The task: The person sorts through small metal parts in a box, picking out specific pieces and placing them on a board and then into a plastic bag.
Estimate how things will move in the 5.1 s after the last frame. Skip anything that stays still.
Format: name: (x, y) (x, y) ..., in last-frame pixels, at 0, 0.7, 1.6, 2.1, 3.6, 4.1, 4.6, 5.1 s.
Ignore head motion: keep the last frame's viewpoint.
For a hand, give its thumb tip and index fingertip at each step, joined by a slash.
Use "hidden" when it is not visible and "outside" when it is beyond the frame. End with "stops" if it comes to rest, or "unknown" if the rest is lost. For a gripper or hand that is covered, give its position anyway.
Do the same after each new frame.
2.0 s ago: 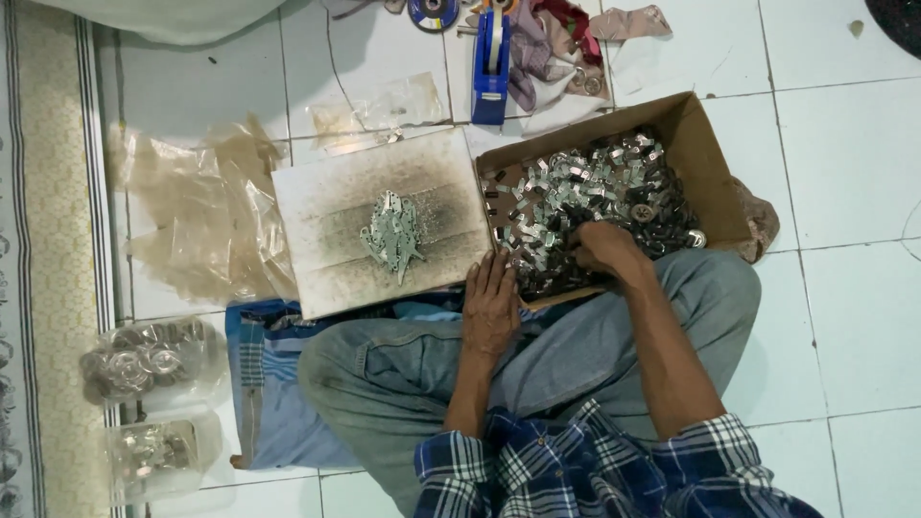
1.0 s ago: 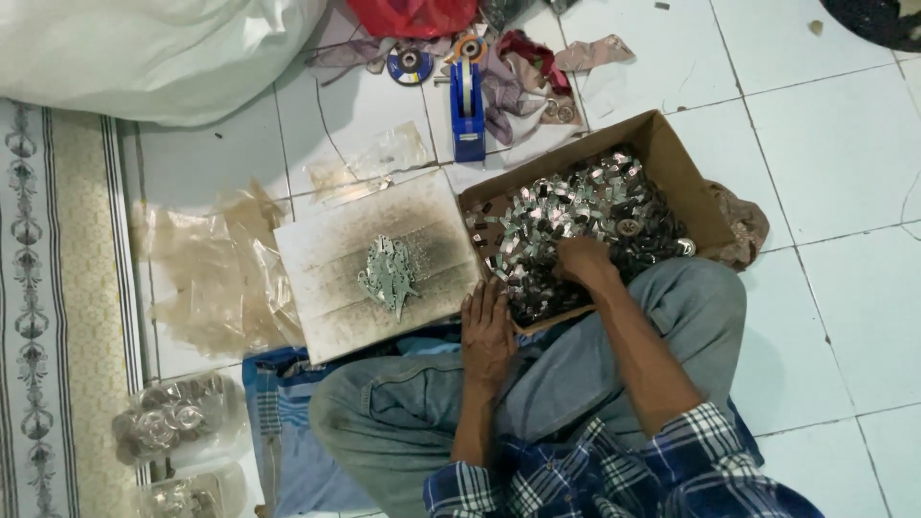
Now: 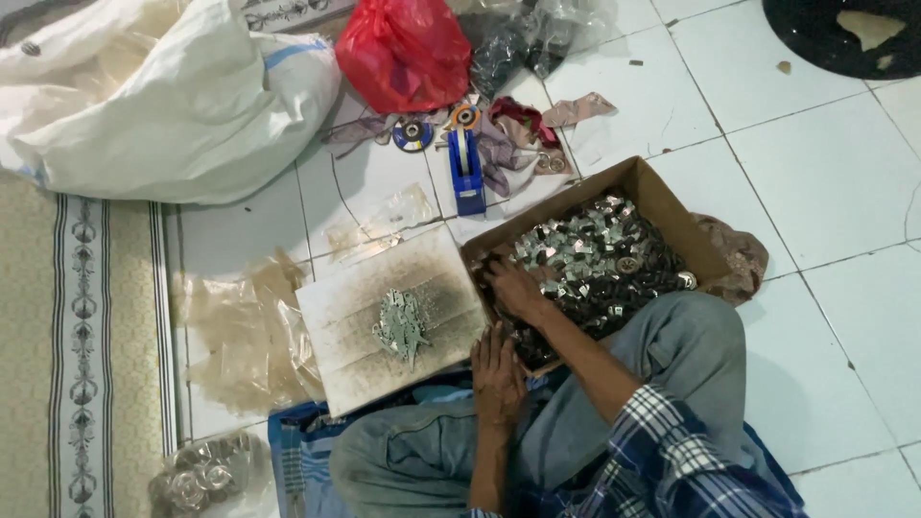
left hand: (520, 357)/(513, 334) (516, 359)/(511, 339) (517, 360)/(513, 338) (512, 360)/(508, 338) (512, 355)/(504, 330) (512, 359)/(498, 329) (440, 370)/(428, 356) (321, 379)/(310, 371)
right hand: (496, 287)/(487, 275) (502, 300)/(486, 279) (511, 288)/(502, 269) (566, 265)/(571, 251) (501, 324)/(489, 307) (518, 332)/(492, 294) (452, 336)/(433, 311) (339, 375)/(290, 374)

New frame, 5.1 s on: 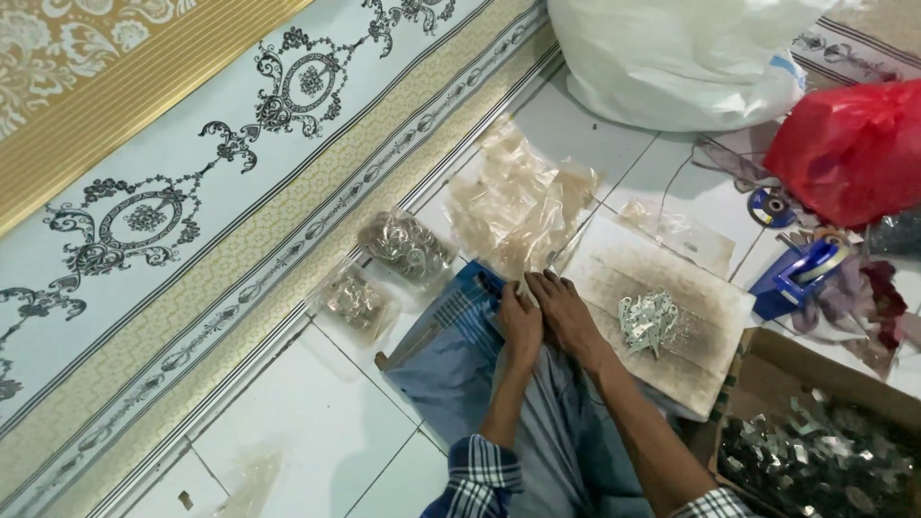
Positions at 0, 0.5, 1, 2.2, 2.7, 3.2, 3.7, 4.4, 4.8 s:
clear plastic bag: hidden hidden (528, 237) (620, 374) (637, 356) (626, 351) (632, 362) (577, 289) (595, 345)
left hand: (521, 297)/(517, 283) (507, 269)/(509, 271) (522, 267)/(518, 271) (591, 336)/(594, 312) (586, 322)/(581, 312) (561, 313)/(559, 311) (571, 319)/(570, 325) (558, 326)/(555, 326) (581, 368)/(584, 363)
right hand: (539, 310)/(518, 273) (523, 310)/(520, 255) (533, 301)/(525, 272) (667, 424)/(651, 405) (699, 380)/(726, 357) (701, 380)/(703, 372) (716, 394)/(712, 381) (632, 399)/(622, 385) (617, 395)/(615, 391)

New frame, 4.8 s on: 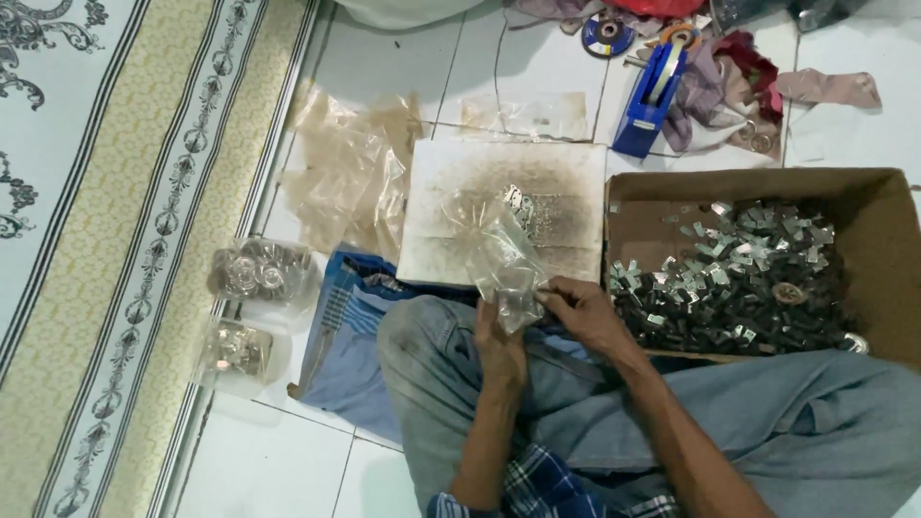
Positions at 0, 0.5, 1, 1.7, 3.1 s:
clear plastic bag: (501, 262) (491, 266) (475, 271) (445, 268) (469, 243)
left hand: (493, 292)/(502, 282) (478, 274)/(458, 254) (526, 312)/(506, 294) (480, 303)/(479, 293) (495, 249)/(501, 247)
right hand: (542, 297)/(542, 294) (537, 293)/(542, 288) (532, 296)/(530, 288) (533, 255)/(540, 241) (522, 243)/(519, 231)

